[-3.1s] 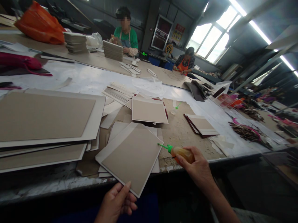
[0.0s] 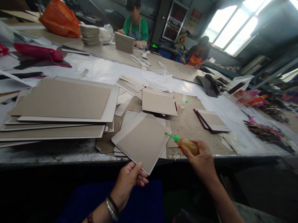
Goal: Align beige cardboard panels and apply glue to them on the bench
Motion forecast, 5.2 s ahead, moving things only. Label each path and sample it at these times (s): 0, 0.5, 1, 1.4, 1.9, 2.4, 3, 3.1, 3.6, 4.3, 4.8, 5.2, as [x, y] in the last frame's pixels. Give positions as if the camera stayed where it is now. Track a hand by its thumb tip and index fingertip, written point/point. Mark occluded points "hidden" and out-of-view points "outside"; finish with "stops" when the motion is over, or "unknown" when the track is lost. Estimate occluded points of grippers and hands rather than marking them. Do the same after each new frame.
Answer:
glue bottle with green nozzle: [188, 146] [188, 158] [182, 173] [183, 169] [188, 153] [189, 150] [187, 157] [183, 163] [180, 173] [181, 168] [188, 149] [190, 146]
left hand: [145, 161]/[143, 169] [146, 162]/[143, 170] [145, 162]/[143, 170] [144, 162]/[143, 170] [145, 161]/[143, 171] [145, 161]/[143, 170] [143, 161]/[141, 171] [142, 161]/[141, 170] [141, 162]/[143, 167] [142, 161]/[143, 166] [142, 160]/[144, 165] [142, 161]/[142, 163]
right hand: [184, 146]/[189, 142] [185, 159]/[189, 153] [180, 176]/[182, 169] [180, 171]/[182, 164] [185, 155]/[188, 150] [186, 150]/[190, 146] [184, 157]/[187, 152] [182, 165]/[184, 160] [177, 174]/[178, 167] [179, 170]/[180, 162] [185, 149]/[189, 145] [187, 146]/[191, 142]

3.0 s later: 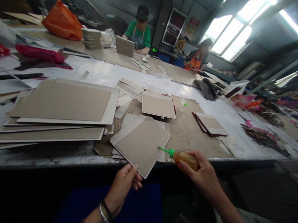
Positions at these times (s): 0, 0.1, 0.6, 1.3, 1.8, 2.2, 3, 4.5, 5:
glue bottle with green nozzle: [185, 160] [181, 167] [178, 176] [179, 171] [186, 152] [188, 149] [183, 181] hidden hidden
beige cardboard panel: [142, 145] [141, 145] [143, 144] [142, 144] [140, 146] [139, 147] [140, 149] [191, 140] [191, 140]
left hand: [141, 164]/[139, 174] [140, 164]/[139, 173] [139, 165]/[141, 170] [140, 164]/[141, 169] [140, 163]/[142, 168] [140, 164]/[140, 166] [137, 173]/[140, 171] [180, 129]/[177, 126] [147, 105]/[147, 108]
right hand: [181, 160]/[185, 155] [180, 168]/[182, 163] [175, 177]/[176, 170] [177, 173]/[178, 165] [183, 152]/[186, 148] [185, 149]/[189, 145] [182, 184]/[183, 175] unknown

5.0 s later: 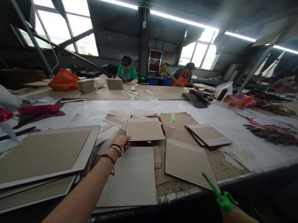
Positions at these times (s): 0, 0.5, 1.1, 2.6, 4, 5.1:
glue bottle with green nozzle: hidden hidden [179, 198] [169, 187] outside outside
beige cardboard panel: [145, 129] [121, 160] [111, 197] [112, 202] [113, 201] [113, 200]
left hand: [130, 134]/[131, 136] [116, 186]/[110, 185] outside outside outside outside

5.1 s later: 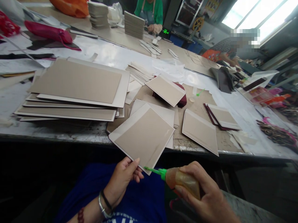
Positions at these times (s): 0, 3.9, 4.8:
glue bottle with green nozzle: [182, 182] [203, 150] [224, 175]
beige cardboard panel: [143, 137] [201, 131] [201, 131]
beige cardboard panel: [166, 90] [166, 90] [160, 104]
left hand: [143, 158]/[140, 164] [161, 113]/[164, 105] [173, 113]/[177, 112]
right hand: [179, 184]/[180, 174] [207, 144]/[199, 142] [236, 173]/[220, 165]

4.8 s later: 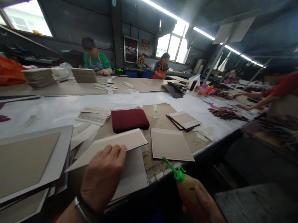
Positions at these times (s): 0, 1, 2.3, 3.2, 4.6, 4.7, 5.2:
glue bottle with green nozzle: [191, 195] [151, 210] [110, 222] [124, 217] [159, 197] [148, 204] [158, 184]
beige cardboard panel: [112, 146] [119, 172] stops
left hand: [119, 155]/[125, 149] outside/[84, 211] outside/[82, 215] outside/[83, 217] outside/[85, 216] outside/[85, 216] outside/[79, 210]
right hand: [196, 187]/[187, 182] [146, 213]/[154, 191] outside/[110, 208] [123, 219]/[124, 204] [156, 199]/[159, 189] [145, 206]/[147, 196] [156, 178]/[161, 170]

